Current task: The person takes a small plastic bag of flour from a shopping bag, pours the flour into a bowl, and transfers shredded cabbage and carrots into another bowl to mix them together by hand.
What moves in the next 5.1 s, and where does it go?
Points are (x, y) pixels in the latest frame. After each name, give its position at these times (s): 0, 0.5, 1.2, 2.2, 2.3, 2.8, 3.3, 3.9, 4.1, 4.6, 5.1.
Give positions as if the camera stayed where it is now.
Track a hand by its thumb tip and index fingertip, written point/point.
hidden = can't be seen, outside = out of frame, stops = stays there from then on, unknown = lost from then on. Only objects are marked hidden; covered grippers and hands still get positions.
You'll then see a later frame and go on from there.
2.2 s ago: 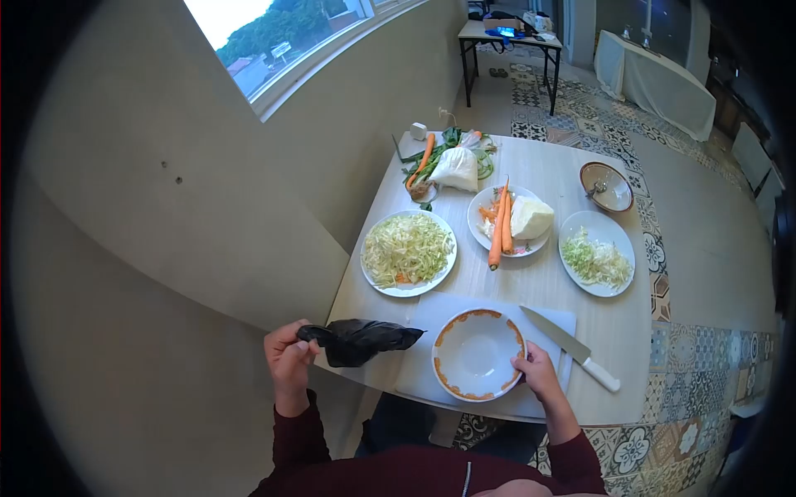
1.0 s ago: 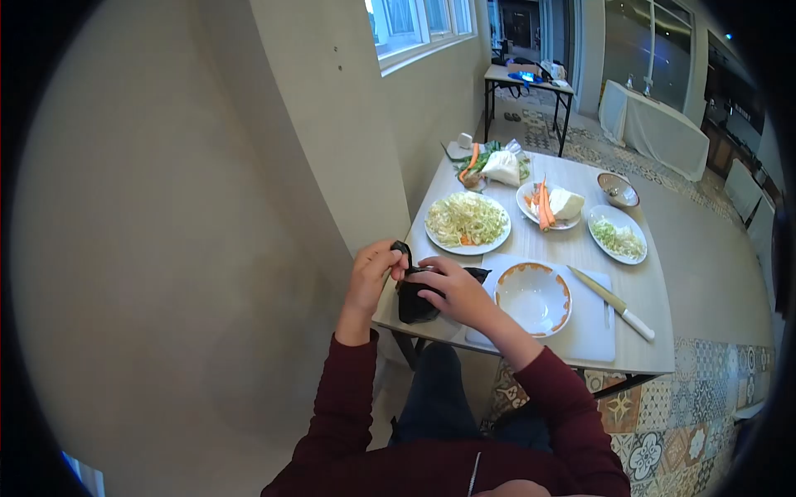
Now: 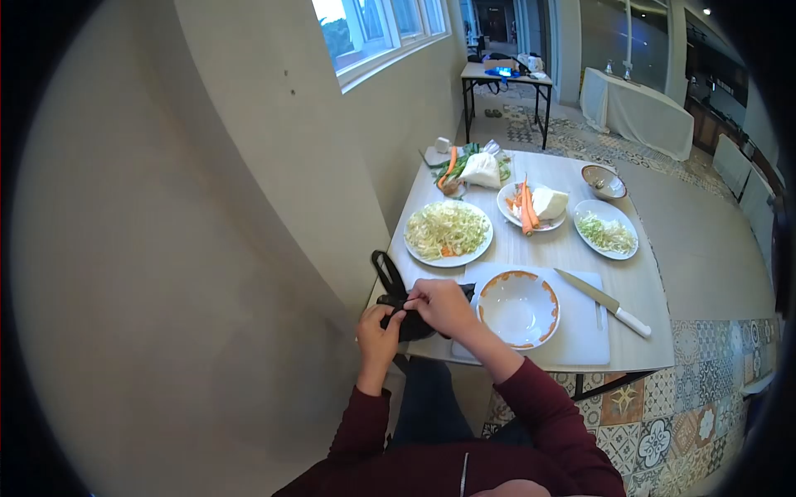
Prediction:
black plastic shopping bag: (410, 318) (419, 304) (417, 308) (418, 326) (424, 327) (427, 318) (427, 329) (424, 323) (424, 307) (424, 311) (426, 301)
small clear bag of flour: hidden hidden hidden (414, 318) (414, 318) (414, 318) (438, 320) (433, 312) (431, 298) (423, 269) (638, 303)
left hand: (400, 313)/(392, 315) (385, 312)/(379, 316) (365, 279)/(370, 277) (359, 339)/(336, 302) (361, 343)/(337, 304) (373, 352)/(348, 307) (370, 360)/(343, 310) (374, 361)/(350, 309) (378, 353)/(357, 306) (379, 348)/(365, 307) (491, 379)/(499, 368)
right hand: (410, 302)/(416, 298) (440, 268)/(441, 276) (452, 283)/(452, 280) (457, 346)/(444, 298) (469, 345)/(449, 297) (470, 320)/(455, 299) (456, 328)/(459, 322) (451, 309)/(446, 304) (441, 283)/(435, 275) (478, 204)/(475, 191) (678, 262)/(682, 254)

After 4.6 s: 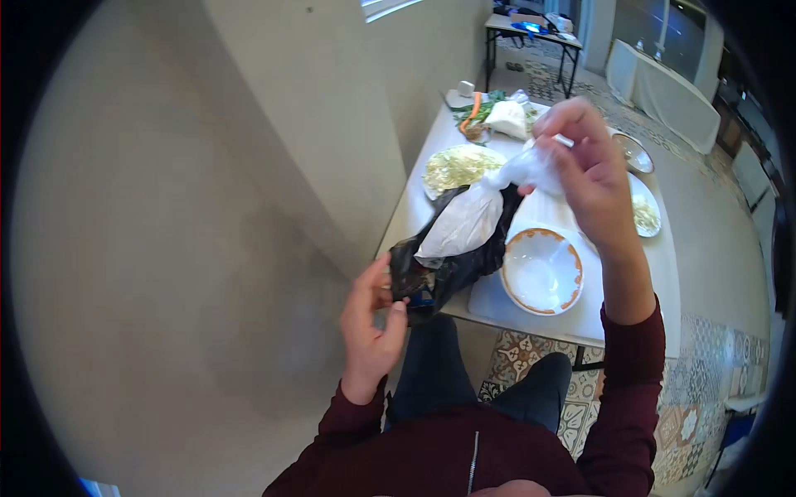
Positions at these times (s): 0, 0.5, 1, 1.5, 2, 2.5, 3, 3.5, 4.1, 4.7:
small clear bag of flour: (470, 217) (677, 292) (656, 324) (651, 331) (654, 326) (650, 333) stops
left hand: (398, 305)/(384, 257) (520, 351)/(530, 339) (643, 320)/(646, 308) (650, 319)/(650, 317) (657, 319)/(665, 309) (651, 321)/(655, 317) (652, 316)/(654, 313) (654, 321)/(657, 315) (650, 315)/(652, 312) (655, 321)/(651, 315)
right hand: (544, 147)/(541, 130) (717, 259)/(721, 252) (682, 306)/(685, 297) (657, 326)/(661, 316) (655, 322)/(663, 314) (655, 328)/(659, 323) (651, 324)/(656, 324) (657, 330)/(663, 328) (653, 329)/(656, 328) (654, 328)/(657, 323)

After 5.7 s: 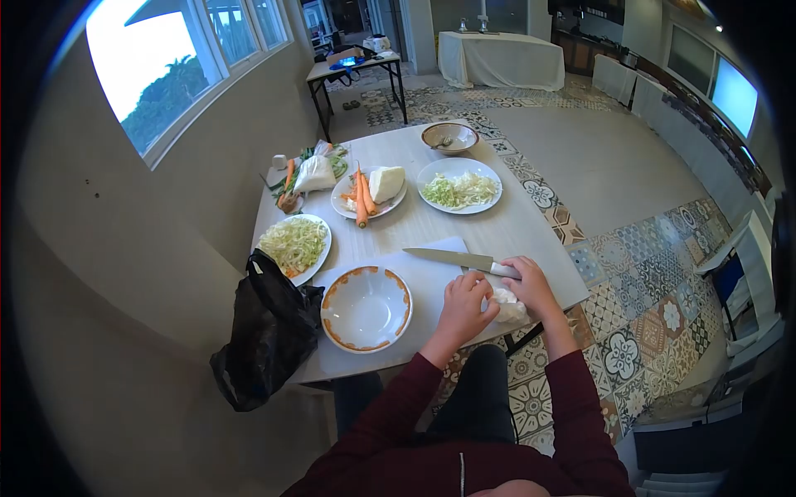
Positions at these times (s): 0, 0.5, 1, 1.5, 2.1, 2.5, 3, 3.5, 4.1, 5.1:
white bowl with orange rim: (366, 309) (366, 309) (366, 309) (366, 309) (366, 309) (366, 309) (366, 309) (366, 309) (366, 309) (388, 301)
small clear bag of flour: (509, 306) (506, 306) (512, 306) (515, 309) (515, 308) (517, 307) (511, 310) (511, 308) (512, 355) (373, 402)
large knife with white handle: (473, 261) (512, 257) (518, 247) stops
left hand: (493, 301)/(487, 295) (492, 304)/(487, 300) (501, 298)/(492, 295) (509, 296)/(501, 295) (507, 288)/(507, 281) (512, 289)/(507, 286) (503, 285)/(498, 282) (502, 283)/(501, 279) (518, 338)/(522, 321) (383, 398)/(388, 392)
right hand: (508, 280)/(507, 264) (541, 282)/(541, 269) (539, 267)/(541, 257) (517, 300)/(520, 294) (519, 298)/(524, 294) (522, 290)/(526, 289) (516, 297)/(520, 294) (523, 301)/(523, 302) (514, 318)/(520, 318) (431, 309)/(433, 288)

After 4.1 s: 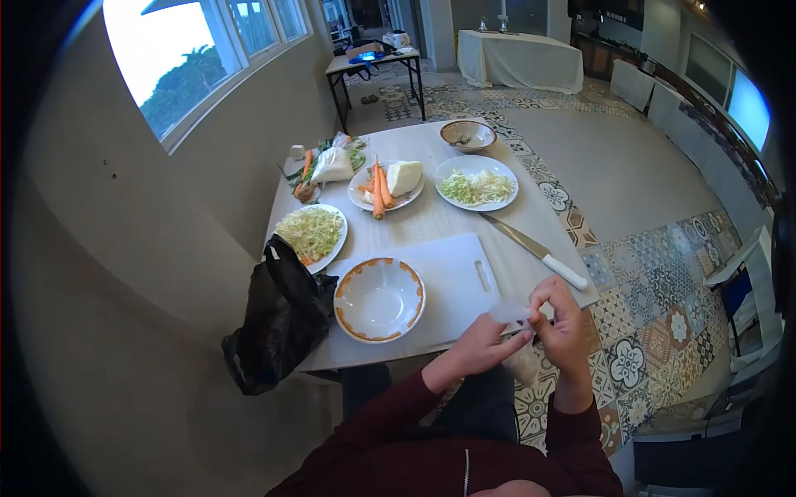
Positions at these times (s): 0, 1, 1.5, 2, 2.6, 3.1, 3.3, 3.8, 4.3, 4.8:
white bowl with orange rim: (379, 299) (401, 293) (413, 292) stops
small clear bag of flour: (522, 350) (381, 392) (412, 392) (433, 383) (419, 370) (428, 363) (439, 348) (481, 342) (507, 330) (508, 323)
left hand: (528, 334)/(533, 318) (392, 388)/(397, 382) (427, 380)/(437, 364) (445, 371)/(453, 359) (404, 336)/(418, 324) (400, 335)/(412, 332) (443, 359)/(435, 345) (470, 337)/(470, 339) (490, 303)/(502, 305) (442, 290)/(459, 280)
right hand: (526, 313)/(531, 314) (443, 303)/(446, 282) (504, 309)/(507, 317) (441, 383)/(441, 373) (426, 375)/(436, 371) (437, 371)/(449, 369) (446, 362)/(457, 362) (507, 340)/(497, 328) (534, 356)/(498, 334) (554, 333)/(549, 314)

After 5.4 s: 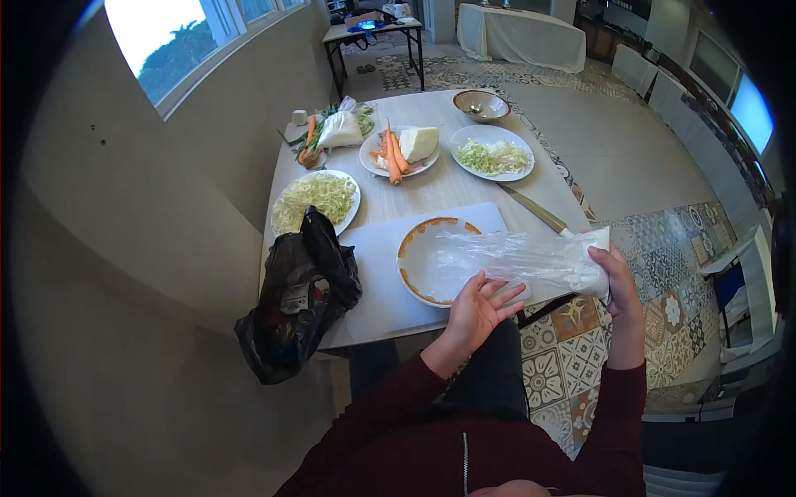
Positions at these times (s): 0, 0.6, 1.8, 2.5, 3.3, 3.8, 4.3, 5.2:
small clear bag of flour: (553, 263) (538, 260) (502, 226) (504, 221) (492, 217) (481, 210) (482, 211) (490, 217)
left hand: (481, 270)/(499, 272) (460, 297)/(471, 296) (434, 259)/(432, 256) (433, 253)/(433, 250) (422, 245)/(422, 241) (418, 240)/(416, 238) (417, 252)/(414, 250) (423, 251)/(420, 250)
right hand: (592, 249)/(583, 233) (573, 243)/(567, 230) (521, 203)/(520, 178) (522, 194)/(521, 172) (513, 180)/(513, 168) (493, 174)/(492, 156) (491, 175)/(497, 163) (511, 173)/(511, 166)

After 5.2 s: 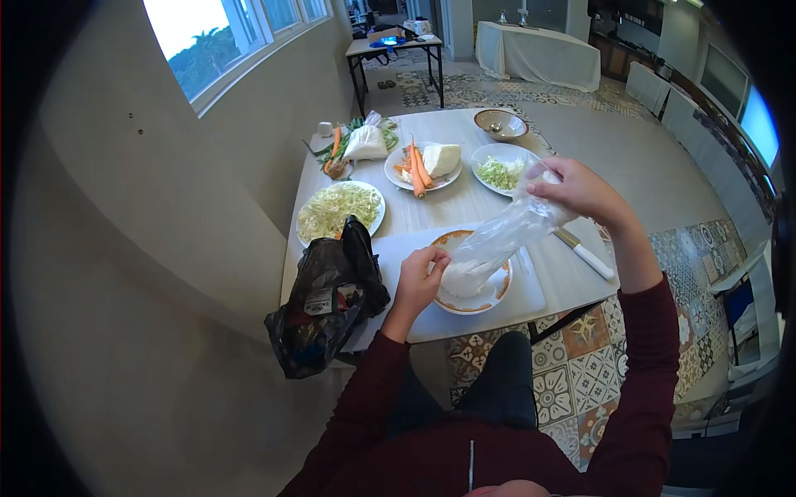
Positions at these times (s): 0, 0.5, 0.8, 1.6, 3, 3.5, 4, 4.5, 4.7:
small clear bag of flour: (510, 229) (518, 239) (526, 237) (546, 256) (545, 258) (545, 265) (540, 272) (520, 263) (511, 266)
left hand: (446, 260)/(444, 259) (458, 260)/(453, 258) (461, 257)/(455, 255) (487, 259)/(483, 255) (493, 245)/(487, 243) (505, 247)/(501, 246) (500, 247)/(494, 245) (486, 241)/(480, 237) (447, 254)/(443, 251)
right hand: (531, 188)/(531, 181) (549, 201)/(549, 198) (554, 201)/(552, 192) (582, 236)/(574, 225) (579, 247)/(573, 233) (570, 262)/(568, 245) (564, 287)/(561, 267) (498, 282)/(503, 241) (500, 284)/(504, 250)

